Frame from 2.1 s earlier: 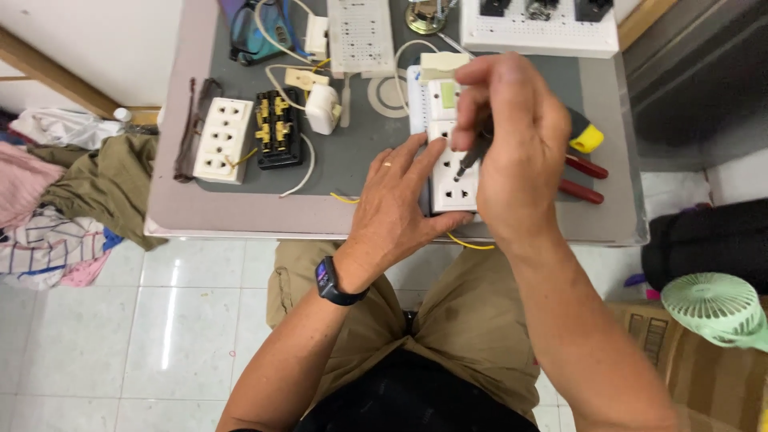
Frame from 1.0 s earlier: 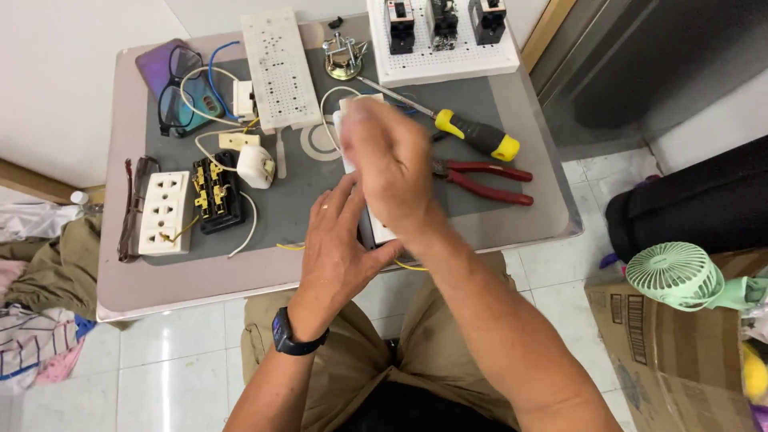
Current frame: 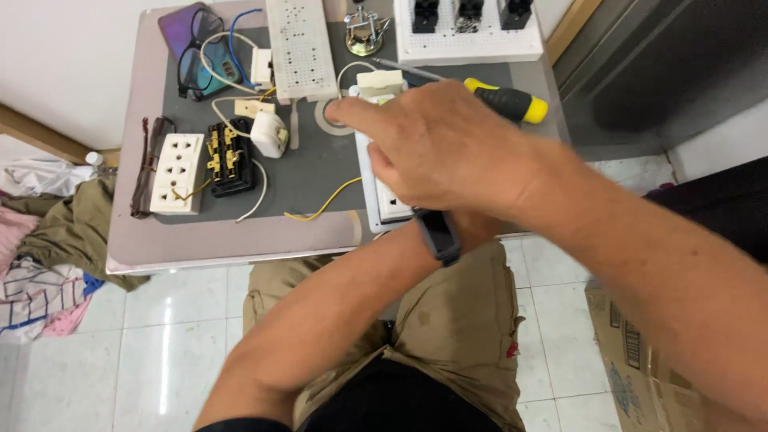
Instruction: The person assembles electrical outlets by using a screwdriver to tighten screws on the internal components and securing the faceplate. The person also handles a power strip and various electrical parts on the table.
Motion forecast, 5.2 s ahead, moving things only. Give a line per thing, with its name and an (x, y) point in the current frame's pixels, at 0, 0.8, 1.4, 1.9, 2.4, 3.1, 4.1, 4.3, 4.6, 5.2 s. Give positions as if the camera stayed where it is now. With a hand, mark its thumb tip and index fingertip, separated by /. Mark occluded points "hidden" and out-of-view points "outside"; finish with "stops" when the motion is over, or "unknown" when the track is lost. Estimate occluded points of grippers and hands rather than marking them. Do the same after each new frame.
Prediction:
red-handled pliers: (536, 150) (589, 146) (450, 202) stops
yellow and black screwdriver: (492, 96) (492, 96) (452, 96) (456, 179) (441, 143) (413, 80) (451, 192) stops
left hand: (477, 188)/(499, 189) (547, 206)/(557, 206) (514, 140)/(512, 121) (489, 130)/(486, 118) (487, 141)/(483, 137) (481, 123)/(470, 116) (411, 197)/(360, 142) (419, 202)/(359, 141) (409, 216)/(358, 141) (392, 211)/(362, 154)
right hand: (380, 147)/(339, 116) (406, 165)/(371, 152) (371, 117)/(368, 116) (379, 108)/(365, 95) (367, 116)/(368, 113) (402, 136)/(409, 140) (389, 133)/(360, 101) (358, 131)/(350, 116) (367, 125)/(360, 93) (393, 131)/(361, 87)

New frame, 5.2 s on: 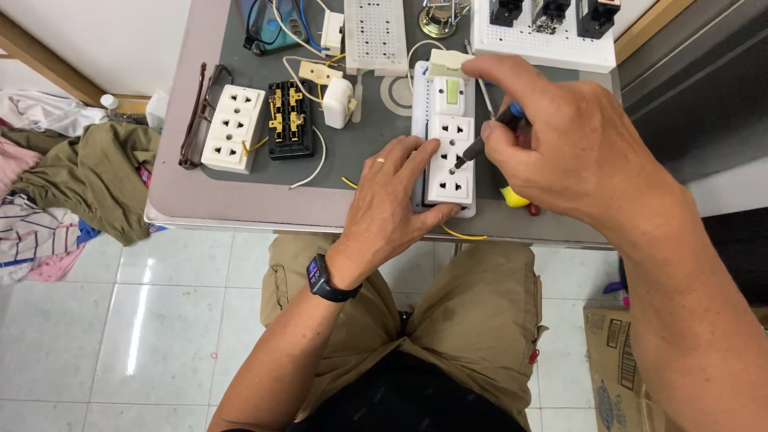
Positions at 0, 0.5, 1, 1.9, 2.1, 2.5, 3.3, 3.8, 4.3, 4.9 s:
black precision screwdriver with blue cap: (490, 136) (490, 139) (490, 142) (499, 134) (500, 139) (504, 134) (499, 120) (480, 111) (486, 110) (467, 100)
right hand: (497, 124)/(472, 73) (470, 117)/(480, 88) (502, 123)/(459, 72) (473, 127)/(476, 83) (512, 129)/(471, 85) (508, 114)/(491, 68) (498, 93)/(496, 58) (486, 75)/(462, 56) (495, 42)/(469, 38) (498, 21)/(484, 60)

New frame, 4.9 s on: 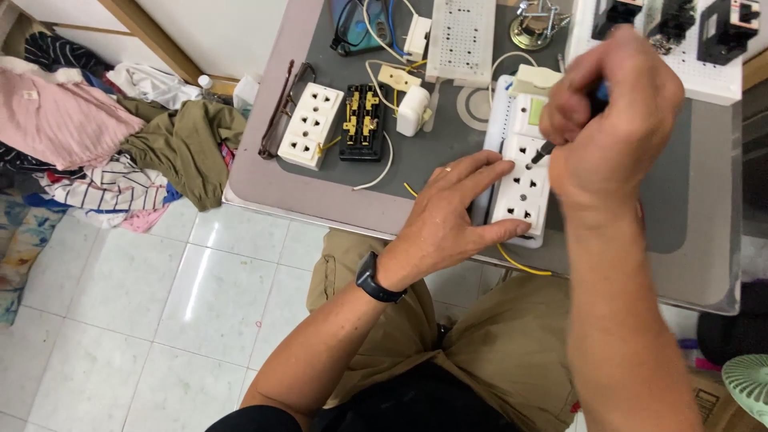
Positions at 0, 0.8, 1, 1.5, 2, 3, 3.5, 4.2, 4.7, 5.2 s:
black precision screwdriver with blue cap: (559, 134) (558, 142) (534, 155) (558, 139) (567, 135) (565, 132) (556, 129) (554, 137) (555, 133) (566, 130)
left hand: (522, 227)/(512, 165) (547, 215)/(513, 139) (551, 216)/(513, 144) (557, 235)/(520, 140) (557, 234)/(518, 140) (528, 253)/(527, 128) (528, 250)/(530, 129) (528, 248)/(531, 135) (529, 250)/(531, 133) (532, 250)/(526, 130)
right hand: (614, 54)/(587, 94) (659, 35)/(609, 29) (559, 49)/(526, 76) (566, 111)/(579, 101) (573, 100)/(574, 89) (574, 96)/(574, 75) (560, 99)/(552, 69) (557, 115)/(549, 84) (566, 113)/(547, 65) (563, 110)/(566, 39)

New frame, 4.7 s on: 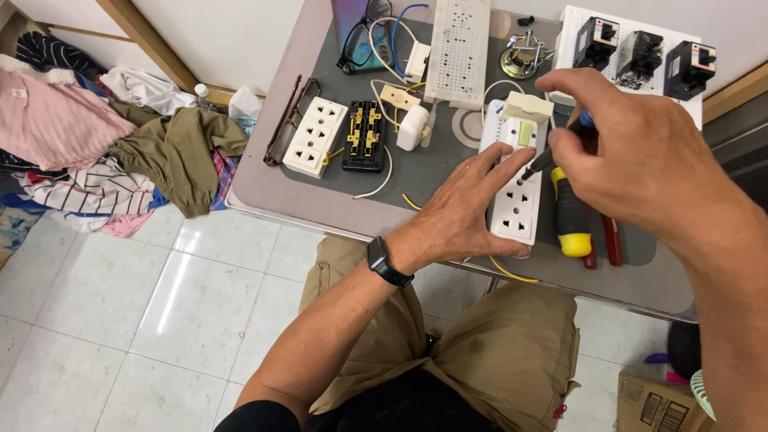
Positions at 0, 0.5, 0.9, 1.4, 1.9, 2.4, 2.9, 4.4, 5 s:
black precision screwdriver with blue cap: (553, 150) (564, 147) (593, 145) (694, 193) (716, 209) outside outside (748, 235) (697, 244)
white three-socket faceplate: (517, 198) (517, 198) (522, 191) (521, 179) (610, 162) (662, 189) (650, 188) stops
left hand: (526, 257)/(530, 149) (531, 255)/(527, 146) (538, 242)/(530, 140) (540, 219)/(530, 137) (646, 210)/(661, 126) (665, 235)/(718, 138) (691, 183)/(679, 187) (510, 257)/(514, 188) (503, 266)/(502, 180)
right hand: (563, 133)/(546, 90) (562, 129)/(565, 69) (603, 133)/(610, 73) (728, 187)/(749, 162) (756, 205)/(767, 196) outside outside outside outside

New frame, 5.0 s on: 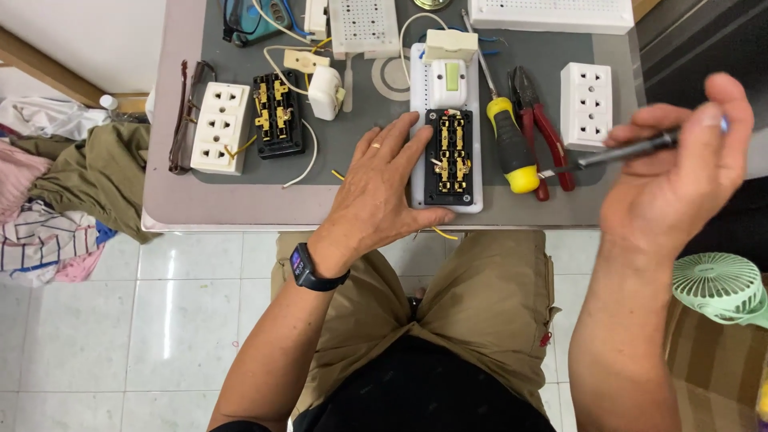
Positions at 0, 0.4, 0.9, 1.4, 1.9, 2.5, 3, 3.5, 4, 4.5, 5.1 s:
black precision screwdriver with blue cap: (636, 149) (583, 157) (549, 163) (524, 171) (501, 179) (475, 176) (465, 180) (485, 161) (492, 174) (496, 177) (484, 183)
right hand: (708, 110)/(709, 83) (668, 108)/(585, 125) (628, 124)/(539, 134) (522, 148)/(492, 136) (529, 130)/(491, 146) (517, 125)/(488, 152) (493, 106)/(484, 58) (473, 116)/(480, 80) (489, 139)/(494, 130) (509, 150)/(495, 124) (498, 159)/(475, 123)

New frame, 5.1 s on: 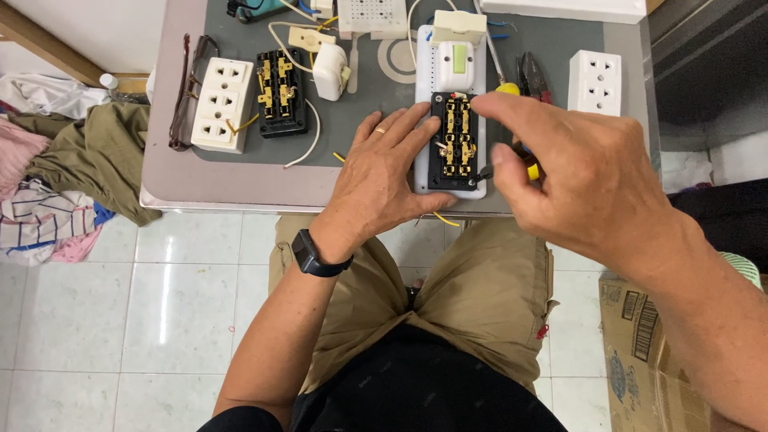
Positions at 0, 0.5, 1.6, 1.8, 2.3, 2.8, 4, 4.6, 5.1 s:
black precision screwdriver with blue cap: (492, 169) (498, 168) (497, 165) (499, 161) (523, 151) (501, 167) (555, 225) (689, 141) (648, 128)
left hand: (452, 204)/(436, 120) (453, 202)/(435, 118) (452, 201)/(433, 117) (452, 202)/(433, 117) (453, 201)/(433, 118) (454, 202)/(434, 118) (487, 188)/(476, 190) (589, 72)/(560, 93) (457, 155)/(442, 108)
right hand: (507, 145)/(486, 107) (512, 144)/(492, 104) (508, 144)/(489, 111) (512, 154)/(485, 109) (491, 142)/(500, 115) (513, 137)/(500, 114) (571, 242)/(578, 228) (744, 159)/(721, 159) (722, 104)/(722, 88)

